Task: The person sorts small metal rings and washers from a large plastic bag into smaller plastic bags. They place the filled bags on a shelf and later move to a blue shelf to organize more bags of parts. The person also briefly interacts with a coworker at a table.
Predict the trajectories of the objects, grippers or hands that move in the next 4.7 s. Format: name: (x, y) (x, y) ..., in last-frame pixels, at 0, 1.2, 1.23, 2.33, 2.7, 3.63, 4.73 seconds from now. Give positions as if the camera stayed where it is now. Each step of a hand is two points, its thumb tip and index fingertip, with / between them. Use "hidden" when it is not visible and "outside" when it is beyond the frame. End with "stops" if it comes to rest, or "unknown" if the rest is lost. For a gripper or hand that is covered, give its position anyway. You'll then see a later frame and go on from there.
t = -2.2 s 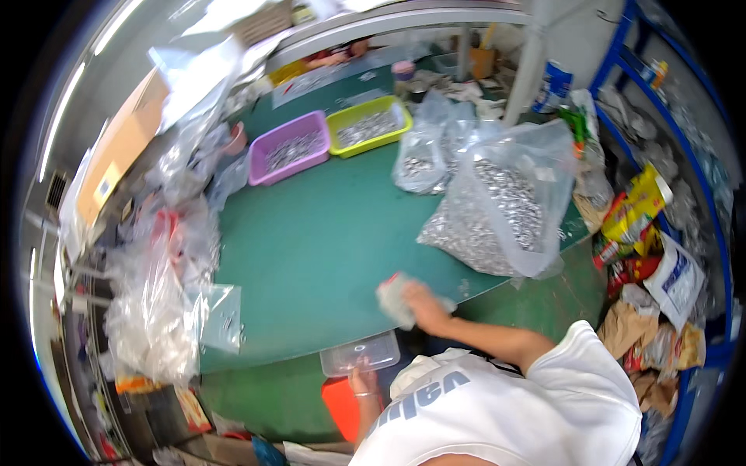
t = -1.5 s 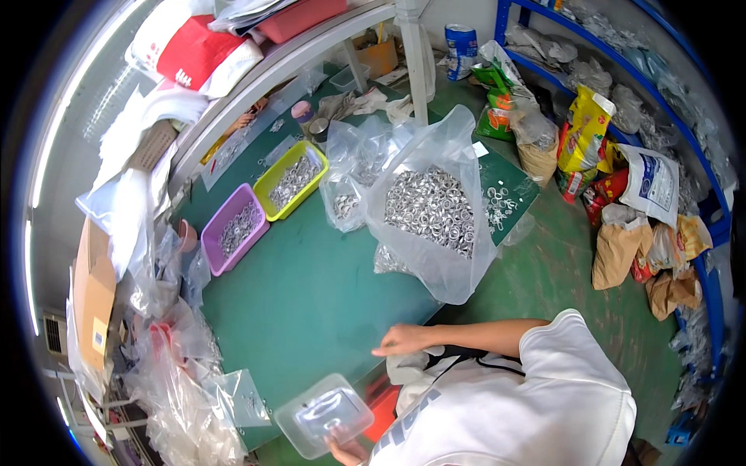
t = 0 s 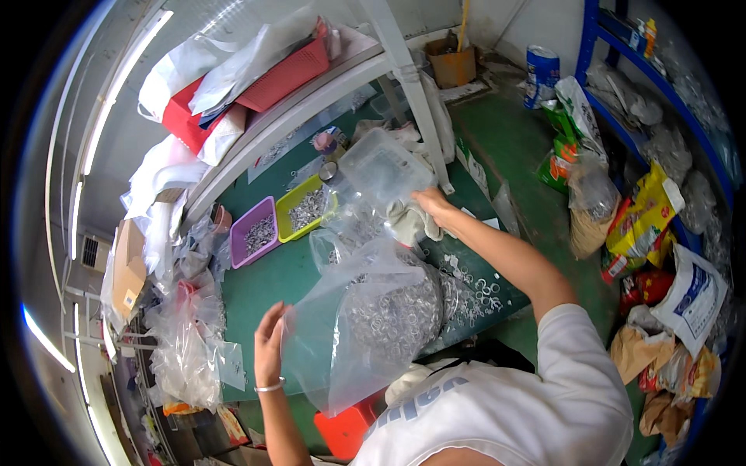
off-white work glove with red cuff: (410, 223) (438, 199) (437, 198) (432, 235) stops
left hand: (286, 323)/(283, 306) (378, 384)/(377, 376) (379, 384)/(379, 376) (461, 343)/(462, 329) (474, 330)/(465, 318) (468, 318)/(464, 314) (472, 323)/(464, 319)
right hand: (410, 195)/(411, 200) (441, 182)/(434, 186) (440, 183)/(433, 185) (478, 322)/(480, 312) (480, 319)/(480, 309) (491, 310)/(490, 310) (480, 326)/(487, 322)

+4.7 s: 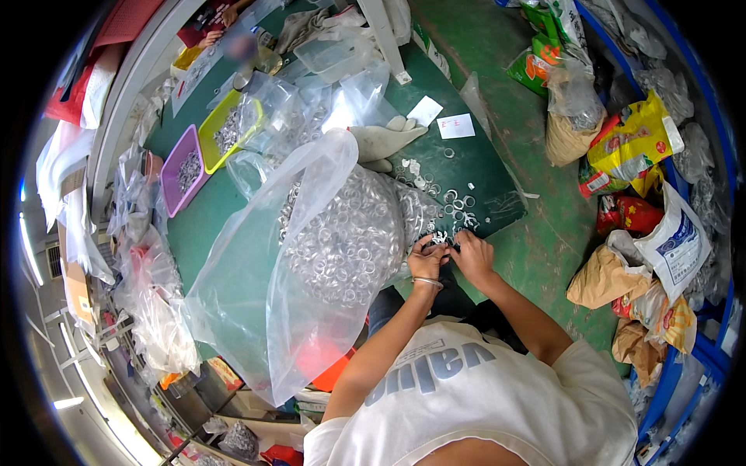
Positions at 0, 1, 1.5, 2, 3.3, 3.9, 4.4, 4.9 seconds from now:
handful of small metal parts: (438, 240) (436, 255) (434, 275) (429, 281) (419, 287) (418, 285) (414, 288) hidden
left hand: (442, 243)/(433, 237) (434, 255)/(436, 248) (433, 269)/(438, 263) (428, 270)/(434, 264) (431, 280)/(433, 274) (429, 277)/(431, 271) (425, 278)/(426, 272) (417, 278)/(418, 270)
right hand: (452, 247)/(460, 242) (445, 247)/(444, 248) (441, 236)/(431, 228) (442, 235)/(435, 229) (432, 251)/(431, 243) (443, 233)/(443, 233) (429, 246)/(435, 240) (430, 241)/(432, 238)

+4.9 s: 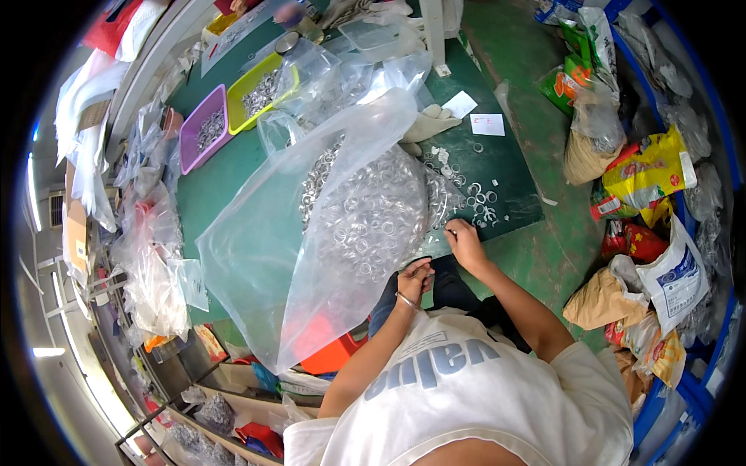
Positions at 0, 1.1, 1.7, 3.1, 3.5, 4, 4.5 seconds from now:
left hand: (427, 267)/(430, 260) (433, 266)/(437, 261) (432, 252)/(429, 250) (443, 256)/(449, 255) (444, 257)/(450, 253) (442, 256)/(448, 253) (418, 259)/(425, 257)
right hand: (446, 231)/(449, 229) (498, 218)/(499, 218) (449, 227)/(454, 226) (504, 204)/(503, 203) (483, 217)/(492, 212) (514, 200)/(506, 207) (468, 212)/(464, 222)

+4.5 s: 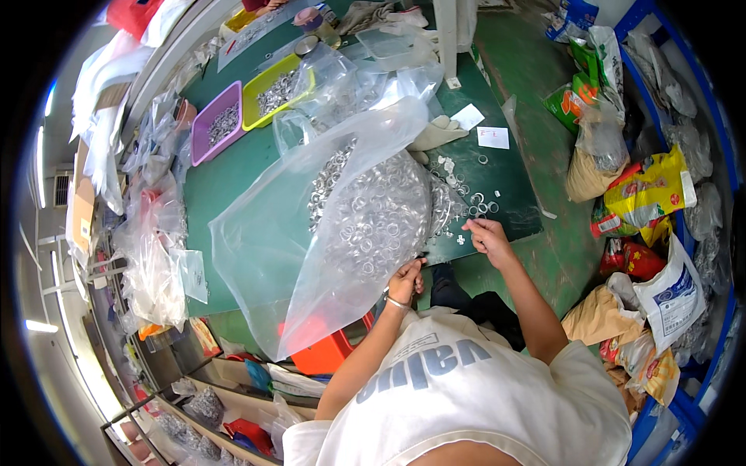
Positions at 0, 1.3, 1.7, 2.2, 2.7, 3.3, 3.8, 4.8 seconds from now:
large clear bag of metal rings: (356, 219) (361, 175) (354, 172) stops
handful of small metal parts: hidden (393, 260) (392, 261) (390, 262) (389, 260) (394, 263) (398, 267) (275, 390)
small bunch of silver metal pieces: hidden hidden hidden hidden hidden hidden (434, 282) (260, 381)
left hand: (419, 263)/(426, 262) (403, 242)/(415, 247) (391, 270)/(398, 266) (400, 258)/(397, 247) (396, 254)/(388, 245) (387, 246)/(383, 246) (394, 252)/(401, 247) (262, 390)/(254, 375)
right hand: (470, 221)/(466, 229) (432, 239)/(438, 236) (419, 247)/(422, 238) (416, 253)/(415, 245) (413, 251)/(412, 245) (420, 252)/(423, 245) (428, 265)/(419, 267) (249, 378)/(246, 378)

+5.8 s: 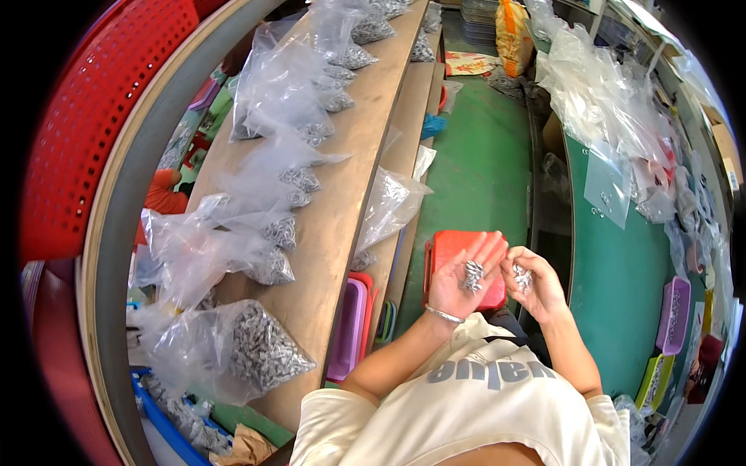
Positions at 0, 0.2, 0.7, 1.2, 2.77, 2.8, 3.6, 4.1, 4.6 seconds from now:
handful of small metal parts: (472, 276) (460, 260) (463, 239) (459, 164) hidden hidden (357, 124) stops
small bunch of silver metal pieces: (522, 277) (508, 261) (501, 233) (482, 149) hidden hidden hidden hidden hidden
left hand: (463, 250)/(486, 232) (450, 236)/(472, 217) (451, 216)/(468, 201) (445, 156)/(454, 142) (351, 110)/(352, 109) (351, 108)/(352, 106) (345, 126)/(349, 124) stops
right hand: (520, 256)/(513, 260) (484, 260)/(484, 250) (480, 240)/(482, 232) (466, 150)/(467, 147) (322, 56)/(318, 51) (313, 50)/(310, 46) (307, 101)/(300, 99) (303, 101)/(296, 99) (300, 116)/(289, 116)

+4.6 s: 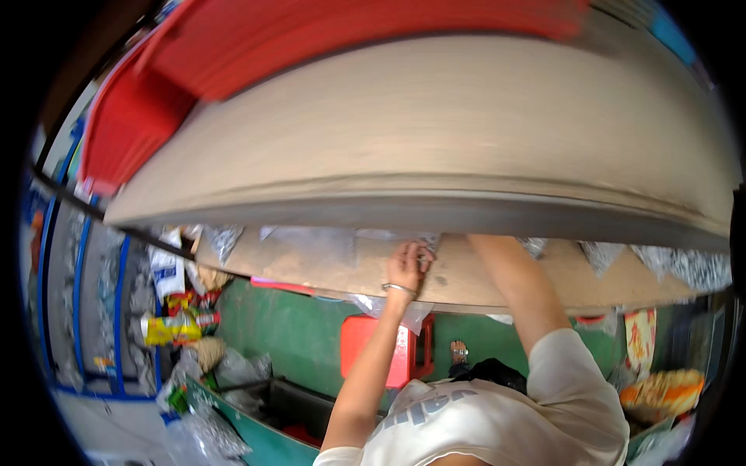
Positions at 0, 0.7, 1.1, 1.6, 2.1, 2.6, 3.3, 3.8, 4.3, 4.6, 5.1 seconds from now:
handful of small metal parts: (423, 255) (436, 243) (403, 244) (362, 244) (324, 244) hidden hidden hidden hidden (324, 264) (357, 312)
small bunch of silver metal pieces: hidden hidden hidden hidden hidden hidden hidden hidden hidden (405, 265) (385, 302)
small clear bag of metal parts: (349, 199) (349, 199) (349, 199) (349, 199) (349, 199) (339, 185) (341, 189) (348, 190) (343, 199) (342, 206) (342, 206)
left hand: (412, 244)/(423, 248) (428, 237)/(438, 237) (389, 250)/(399, 245) (323, 247)/(324, 240) (319, 248)/(322, 241) (318, 247)/(325, 243) (323, 247)/(324, 241) (322, 248)/(323, 242) (316, 248)/(321, 244) (313, 256)/(320, 249) (342, 300)/(351, 286)
right hand: (395, 195)/(402, 177) (426, 188)/(437, 183) (435, 186)/(439, 181) (357, 185)/(366, 173) (380, 230)/(387, 205) (339, 219)/(338, 212) (358, 222)/(361, 213) (372, 220)/(375, 211) (374, 239)/(385, 223) (413, 241)/(388, 241) (384, 288)/(374, 268)

